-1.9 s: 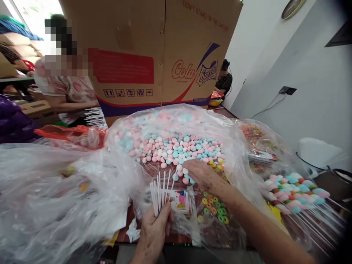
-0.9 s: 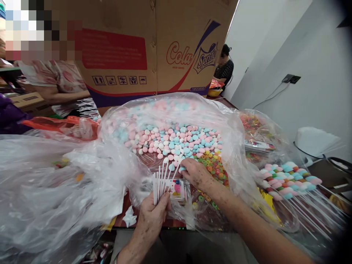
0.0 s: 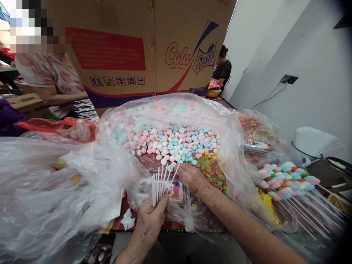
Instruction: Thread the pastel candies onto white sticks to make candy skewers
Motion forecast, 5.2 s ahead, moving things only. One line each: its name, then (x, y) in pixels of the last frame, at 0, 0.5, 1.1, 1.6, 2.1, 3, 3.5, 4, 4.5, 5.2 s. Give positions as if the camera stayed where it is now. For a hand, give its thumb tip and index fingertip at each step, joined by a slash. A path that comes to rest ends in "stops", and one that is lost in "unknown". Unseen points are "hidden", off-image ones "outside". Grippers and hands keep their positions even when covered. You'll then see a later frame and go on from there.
bundle of white sticks: (161, 186) (166, 186) (171, 185) (172, 186) (171, 186) (165, 185) (166, 186) (165, 186) (167, 186) (172, 187)
pink and blue marshmallow candy: (183, 169) (186, 166) (189, 163) (187, 165) (184, 168) (175, 184) (176, 184) (176, 184) (177, 184) (180, 186)
left hand: (171, 193)/(167, 208) (169, 195)/(168, 209) (172, 196)/(172, 208) (172, 196)/(174, 205) (171, 195)/(172, 206) (168, 195)/(168, 209) (170, 197)/(165, 214) (170, 196)/(173, 201) (170, 196)/(166, 212) (172, 196)/(177, 197)
right hand: (179, 173)/(173, 172) (184, 166)/(183, 162) (190, 162)/(188, 156) (187, 166)/(184, 158) (185, 170)/(178, 161) (196, 168)/(188, 160) (201, 176)/(202, 179) (200, 175)/(198, 179) (194, 179)/(194, 183) (190, 170)/(189, 168)

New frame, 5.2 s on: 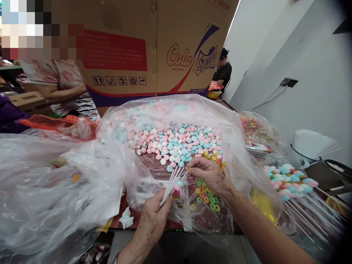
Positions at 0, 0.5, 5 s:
bundle of white sticks: (171, 186) (171, 187) (159, 184)
pink and blue marshmallow candy: (179, 186) (179, 187) (170, 182)
orange gummy ring: (188, 169) (188, 171) (173, 176)
left hand: (171, 195)/(176, 197) (171, 197)/(177, 199) (167, 193)/(165, 206)
right hand: (190, 170)/(189, 168) (190, 172)/(186, 170) (190, 176)/(186, 175)

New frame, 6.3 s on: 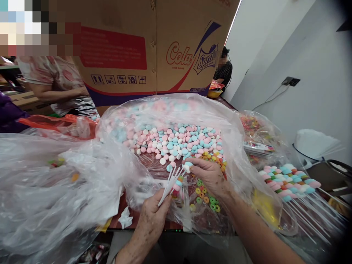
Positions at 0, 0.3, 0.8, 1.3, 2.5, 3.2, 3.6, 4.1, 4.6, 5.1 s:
bundle of white sticks: (169, 186) (169, 186) (166, 187) hidden (165, 185) (170, 187) (170, 186) (159, 185) (151, 184) (151, 185)
pink and blue marshmallow candy: (177, 186) (176, 186) (173, 188) hidden (174, 188) (177, 190) (175, 189) (168, 186) (164, 184) (164, 184)
orange gummy ring: (179, 180) hidden hidden hidden (176, 183) (180, 185) (178, 184) (171, 181) (166, 179) (166, 179)
blue and white marshmallow candy: (188, 167) (185, 170) (178, 180) hidden (180, 177) (182, 180) (181, 179) (173, 176) (167, 172) (168, 173)
yellow-green gummy ring: hidden hidden hidden hidden hidden (187, 172) (184, 174) (176, 170) (169, 166) (170, 166)
left hand: (170, 196)/(174, 201) (169, 197)/(170, 208) (168, 197)/(167, 211) unknown
right hand: (189, 167)/(186, 161) (187, 173)/(181, 164) (179, 182)/(169, 176) (207, 178)/(201, 178) (194, 175)/(192, 178) (190, 175)/(188, 171) (190, 178)/(184, 173) (195, 163)/(188, 158) (184, 165)/(181, 164) (176, 165)/(170, 164)

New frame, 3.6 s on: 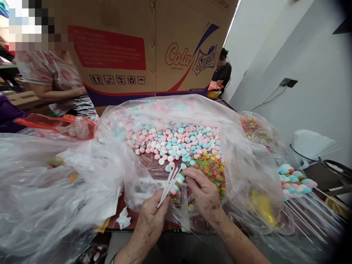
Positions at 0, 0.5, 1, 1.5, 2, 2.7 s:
bundle of white sticks: (168, 186) (158, 185) (149, 184) (149, 185) (159, 184) (161, 184)
pink and blue marshmallow candy: (174, 189) (167, 187) (163, 184) (162, 185) (169, 186) (169, 186)
orange gummy ring: (177, 184) (169, 181) (164, 179) (165, 180) (172, 181) (172, 181)
blue and white marshmallow candy: (180, 179) (172, 176) (166, 172) (167, 173) (174, 175) (175, 175)
yellow-green gummy ring: (183, 174) (175, 170) (168, 166) (168, 167) (177, 169) (177, 170)
pastel blue marshmallow candy: hidden hidden hidden (172, 158) (181, 160) (180, 165)
left hand: (169, 196)/(175, 195) (164, 194)/(164, 206) (162, 190)/(160, 203) (163, 191)/(161, 202) (166, 194)/(162, 209) (166, 195)/(166, 205)
right hand: (189, 178)/(182, 173) (193, 163)/(187, 158) (183, 165)/(180, 164) (175, 165)/(169, 164) (181, 160)/(182, 159) (182, 166)/(178, 159)

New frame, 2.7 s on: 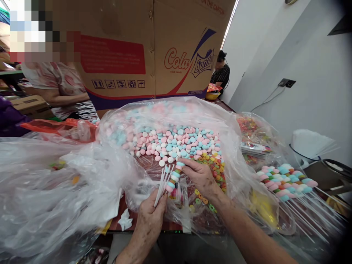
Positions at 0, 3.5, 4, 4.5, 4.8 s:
bundle of white sticks: (162, 186) hidden hidden hidden (151, 183)
right hand: (182, 167)/(178, 160) (124, 159)/(120, 158) unknown

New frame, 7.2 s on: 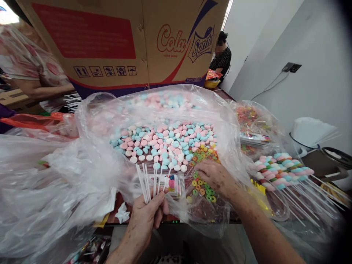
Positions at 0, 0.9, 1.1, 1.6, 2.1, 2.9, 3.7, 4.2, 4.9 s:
bundle of white sticks: (151, 185) (151, 184) (151, 184) (151, 185) (151, 184) (151, 185) (163, 187) stops
white and pink marshmallow candy: hidden (185, 171) (185, 171) (185, 171) (185, 171) (185, 171) (190, 163) (186, 163) (180, 166)
left hand: (165, 190)/(167, 195) (165, 191)/(166, 196) (165, 191)/(166, 200) (165, 191)/(167, 201) (165, 191)/(166, 206) (166, 192)/(167, 204) (171, 196)/(169, 213) (170, 196)/(169, 215) (169, 195)/(169, 208)
right hand: (199, 171)/(196, 175) (188, 170)/(184, 168) (193, 163)/(188, 160) (196, 179)/(188, 177) (190, 171)/(186, 172) (189, 171)/(185, 172) (190, 164)/(192, 162) (187, 164)/(185, 159) (182, 169)/(176, 161)

